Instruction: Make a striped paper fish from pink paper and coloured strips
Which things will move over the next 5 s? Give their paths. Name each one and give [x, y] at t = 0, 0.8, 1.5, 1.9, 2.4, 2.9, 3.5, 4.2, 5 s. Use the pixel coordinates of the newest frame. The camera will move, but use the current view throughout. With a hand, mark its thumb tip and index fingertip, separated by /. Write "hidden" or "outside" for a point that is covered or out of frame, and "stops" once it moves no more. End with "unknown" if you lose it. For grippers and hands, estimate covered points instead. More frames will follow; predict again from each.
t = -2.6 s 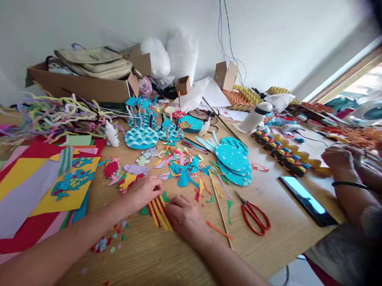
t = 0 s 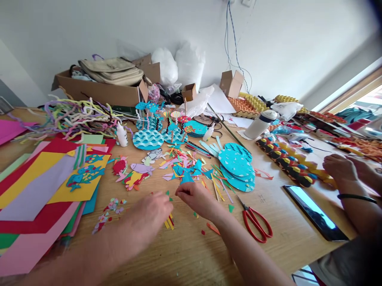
left hand: [159, 209]/[167, 216] [157, 228]/[171, 218] [155, 230]/[172, 218] [156, 230]/[171, 217] [155, 230]/[171, 218] [153, 232]/[171, 219] [153, 232]/[171, 219] [155, 232]/[172, 221] [156, 231]/[172, 221]
right hand: [179, 195]/[174, 199] [165, 197]/[164, 201] [165, 196]/[163, 198] [165, 192]/[164, 195] [165, 192]/[163, 195] [167, 174]/[170, 186] [172, 186]/[182, 185] [166, 196]/[166, 205] [166, 193]/[165, 198]

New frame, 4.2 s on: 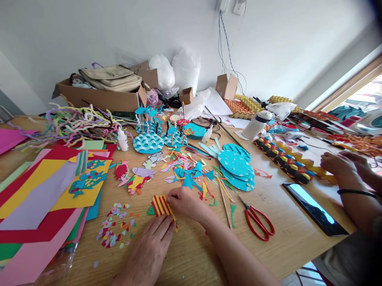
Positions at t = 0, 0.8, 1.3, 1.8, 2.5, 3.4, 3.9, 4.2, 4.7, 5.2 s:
left hand: [159, 235]/[175, 224] [160, 234]/[175, 223] [161, 234]/[176, 223] [162, 234]/[176, 224] [161, 233]/[175, 223] [162, 233]/[175, 222] [161, 234]/[176, 223] [161, 234]/[176, 223] [153, 225]/[167, 218] [141, 218]/[143, 205]
right hand: [169, 199]/[169, 208] [168, 195]/[167, 201] [167, 197]/[167, 202] [167, 195]/[168, 199] [163, 196]/[164, 201] [163, 198]/[163, 202] [168, 193]/[167, 197] [167, 195]/[167, 201] [175, 191]/[169, 191] [173, 194]/[170, 195]

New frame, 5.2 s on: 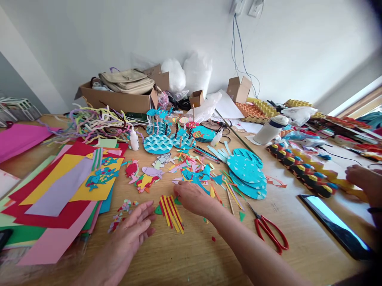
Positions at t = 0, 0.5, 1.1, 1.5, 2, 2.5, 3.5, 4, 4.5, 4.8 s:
left hand: [149, 216]/[151, 204] [155, 210]/[156, 201] [158, 206]/[162, 200] [156, 206]/[164, 198] [159, 204]/[163, 193] [161, 205]/[166, 194] [153, 207]/[160, 199] [160, 218]/[175, 213] [165, 220]/[177, 216] [169, 223]/[177, 216]
right hand: [181, 195]/[177, 196] [179, 196]/[176, 197] [182, 200]/[173, 189] [182, 201]/[172, 189] [180, 201]/[172, 189] [181, 202]/[173, 190] [183, 201]/[176, 191] [180, 201]/[177, 208] [178, 204]/[176, 212] [177, 205]/[176, 213]

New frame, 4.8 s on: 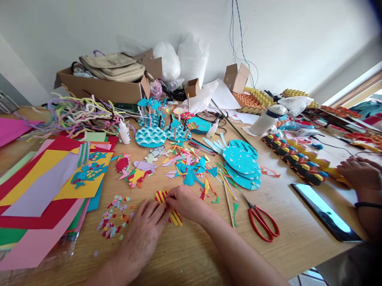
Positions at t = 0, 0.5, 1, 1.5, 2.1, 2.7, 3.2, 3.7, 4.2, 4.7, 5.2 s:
green paper fish with red and yellow stripes: [168, 207] [168, 207] [168, 207] [168, 207] [168, 207] [168, 207] [168, 207] [164, 206] [162, 202] [160, 195] [162, 207]
left hand: [162, 217]/[171, 209] [162, 217]/[171, 209] [150, 221]/[168, 211] [151, 231]/[169, 219] [161, 225]/[174, 217] [143, 220]/[158, 205] [143, 216]/[150, 201] [154, 204]/[153, 190] [160, 194]/[162, 189] [158, 188]/[156, 183] [165, 194]/[160, 199]
right hand: [171, 199]/[170, 206] [170, 191]/[167, 196] [167, 188]/[165, 193] [169, 192]/[167, 198] [169, 195]/[168, 199] [179, 186]/[173, 184] [174, 194]/[172, 196] [174, 198]/[172, 201] [172, 188]/[173, 191] [163, 197]/[159, 190] [157, 206]/[164, 207]

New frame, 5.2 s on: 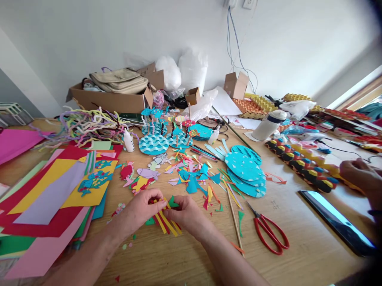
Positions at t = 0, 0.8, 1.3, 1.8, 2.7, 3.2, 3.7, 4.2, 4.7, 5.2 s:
green paper fish with red and yellow stripes: [165, 215] [166, 209] [167, 204] [161, 209] hidden hidden hidden [53, 172] stops
left hand: [168, 202]/[162, 207] [169, 197]/[166, 205] [168, 195]/[170, 198] [155, 211]/[159, 209] unknown
right hand: [159, 214]/[166, 216] [165, 210]/[162, 210] [166, 209]/[165, 211] [163, 213]/[157, 213] [166, 207]/[167, 210] [166, 208]/[166, 212] [165, 208]/[165, 213] [165, 209]/[167, 214] [168, 203]/[179, 214] [175, 206]/[171, 204]

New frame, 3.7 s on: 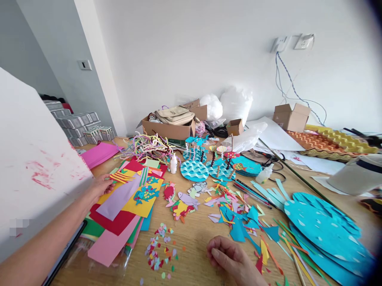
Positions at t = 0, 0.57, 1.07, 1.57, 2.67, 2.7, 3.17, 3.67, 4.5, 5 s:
right hand: [210, 247]/[207, 253] [210, 248]/[209, 256] [211, 242]/[224, 263] [218, 249]/[214, 245] [218, 256]/[209, 258] [218, 256]/[209, 258] [214, 260]/[205, 261] [220, 256]/[209, 254] [205, 212]/[200, 202] [195, 204]/[195, 197]

